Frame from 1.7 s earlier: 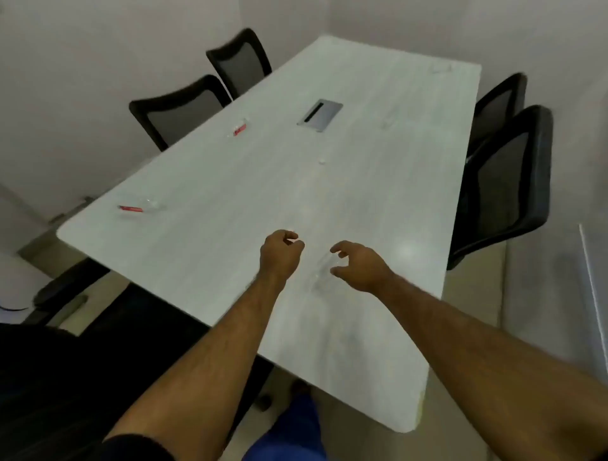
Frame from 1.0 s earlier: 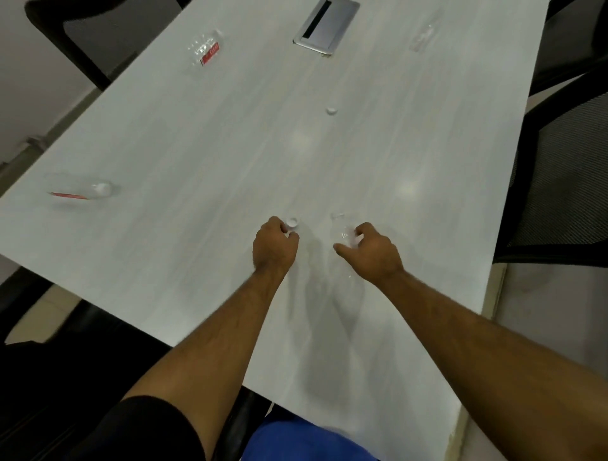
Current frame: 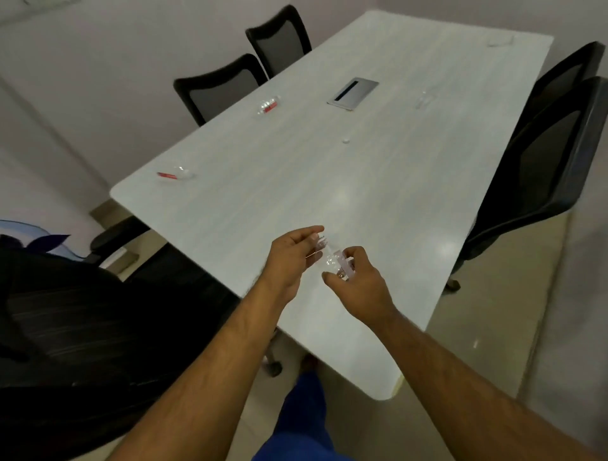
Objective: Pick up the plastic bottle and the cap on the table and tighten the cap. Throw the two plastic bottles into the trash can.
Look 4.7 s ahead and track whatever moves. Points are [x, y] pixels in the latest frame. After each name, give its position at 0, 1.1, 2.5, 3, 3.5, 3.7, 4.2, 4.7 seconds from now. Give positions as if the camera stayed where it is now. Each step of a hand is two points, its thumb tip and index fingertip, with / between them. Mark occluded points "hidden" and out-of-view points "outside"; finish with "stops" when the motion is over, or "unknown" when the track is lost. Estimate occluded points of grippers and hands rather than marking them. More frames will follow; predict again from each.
clear plastic bottle with red label: [337, 261] outside outside outside [89, 160] [122, 172] [82, 191] outside
white bottle cap: [316, 238] outside outside outside [101, 144] [134, 160] [90, 185] outside
clear plastic bottle with red label: [173, 173] [173, 173] [173, 173] [173, 173] [173, 173] [175, 170] [135, 192] outside
left hand: [313, 240]/[321, 233] outside outside outside [116, 141]/[124, 143] [149, 159]/[167, 154] [106, 178]/[121, 181] outside
right hand: [321, 275]/[341, 260] outside outside outside [91, 151]/[95, 157] [121, 165]/[127, 170] [73, 189]/[83, 191] outside

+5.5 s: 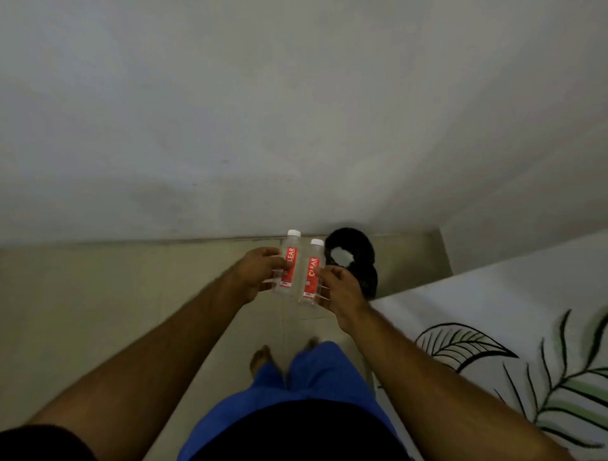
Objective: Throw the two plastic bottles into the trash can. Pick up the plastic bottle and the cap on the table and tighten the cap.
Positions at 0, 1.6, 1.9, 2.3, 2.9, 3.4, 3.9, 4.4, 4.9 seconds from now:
left hand: [292, 265]/[291, 257] [354, 237]/[355, 240] [387, 265]/[390, 268] outside unknown
right hand: [316, 270]/[318, 271] [362, 251]/[360, 250] [390, 282]/[390, 279] outside unknown

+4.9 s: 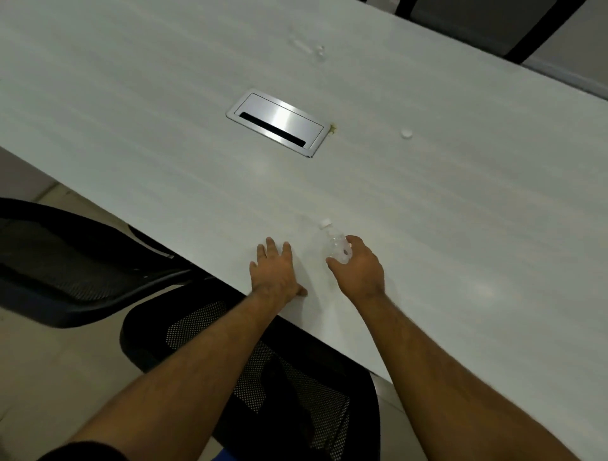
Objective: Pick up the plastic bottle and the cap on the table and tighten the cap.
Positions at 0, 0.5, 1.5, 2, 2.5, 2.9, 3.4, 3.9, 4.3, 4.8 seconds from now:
clear plastic bottle with red label: [339, 244] [263, 243] outside [18, 84] outside stops
left hand: [305, 292]/[282, 240] [206, 250]/[194, 225] outside outside outside outside outside outside outside outside
right hand: [329, 259]/[343, 244] [250, 247]/[266, 227] outside/[0, 79] outside/[33, 83] outside outside outside outside outside outside

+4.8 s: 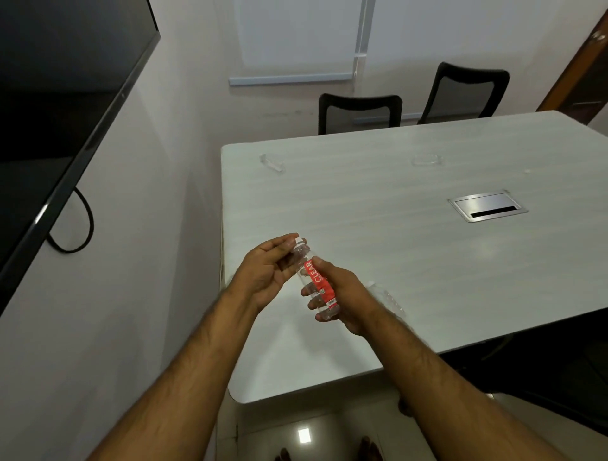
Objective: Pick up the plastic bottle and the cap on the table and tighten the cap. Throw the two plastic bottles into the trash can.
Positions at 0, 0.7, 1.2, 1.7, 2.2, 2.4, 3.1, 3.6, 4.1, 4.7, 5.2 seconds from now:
clear plastic bottle with red label: [389, 302] hidden hidden [395, 303] [457, 287] [586, 279] outside outside outside outside outside
clear plastic bottle with red label: [318, 280] [352, 285] [417, 292] [451, 316] [512, 307] outside outside outside outside outside outside
white bottle cap: [299, 243] [334, 245] [405, 249] [450, 282] [519, 274] outside outside outside outside outside outside
left hand: [293, 245]/[298, 240] [328, 246]/[331, 242] [402, 251]/[411, 249] [410, 292]/[376, 291] [477, 284]/[459, 278] [599, 275]/[596, 277] outside outside outside outside outside
right hand: [314, 258]/[304, 276] [355, 258]/[329, 283] [432, 268]/[402, 290] [465, 294]/[449, 313] [537, 288]/[525, 302] outside outside outside outside outside outside

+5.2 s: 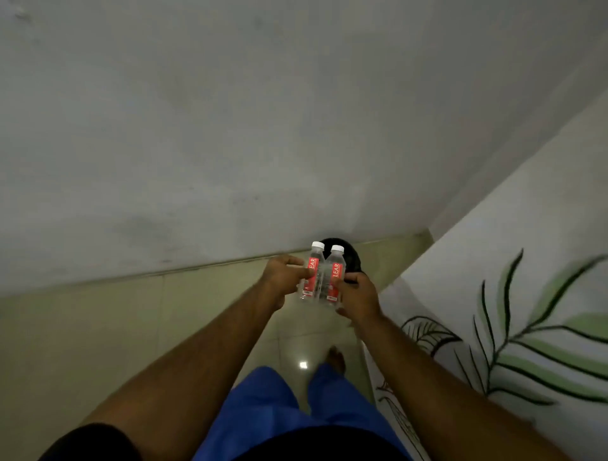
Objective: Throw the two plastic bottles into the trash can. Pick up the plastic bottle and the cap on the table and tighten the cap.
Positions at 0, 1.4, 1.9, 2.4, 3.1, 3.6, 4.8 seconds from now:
clear plastic bottle with red label: [313, 273] [339, 248] hidden hidden hidden hidden hidden
left hand: [316, 272]/[306, 265] [332, 249]/[333, 249] [347, 257]/[353, 260] outside unknown
right hand: [332, 275]/[335, 277] [341, 257]/[344, 260] [347, 279]/[350, 276] outside unknown

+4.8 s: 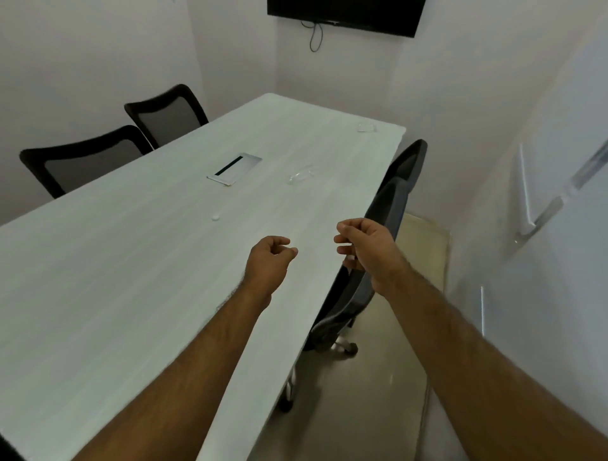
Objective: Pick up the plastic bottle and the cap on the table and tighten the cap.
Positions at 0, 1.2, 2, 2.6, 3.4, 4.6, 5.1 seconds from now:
clear plastic bottle: [301, 176] [301, 176] [291, 178] [281, 188] [275, 195] [258, 188] [336, 128]
white bottle cap: [216, 218] [216, 218] [216, 218] [216, 218] [216, 218] [228, 192] [322, 124]
left hand: [293, 245]/[289, 239] [317, 195]/[287, 189] [315, 194]/[285, 191] [279, 201]/[270, 203] [230, 216]/[224, 217] [234, 186]/[230, 192] [323, 119]/[322, 122]
right hand: [339, 220]/[337, 223] [311, 169]/[308, 165] [295, 179]/[290, 176] [281, 188]/[276, 185] [275, 193]/[270, 193] [259, 184]/[255, 188] [334, 128]/[331, 125]

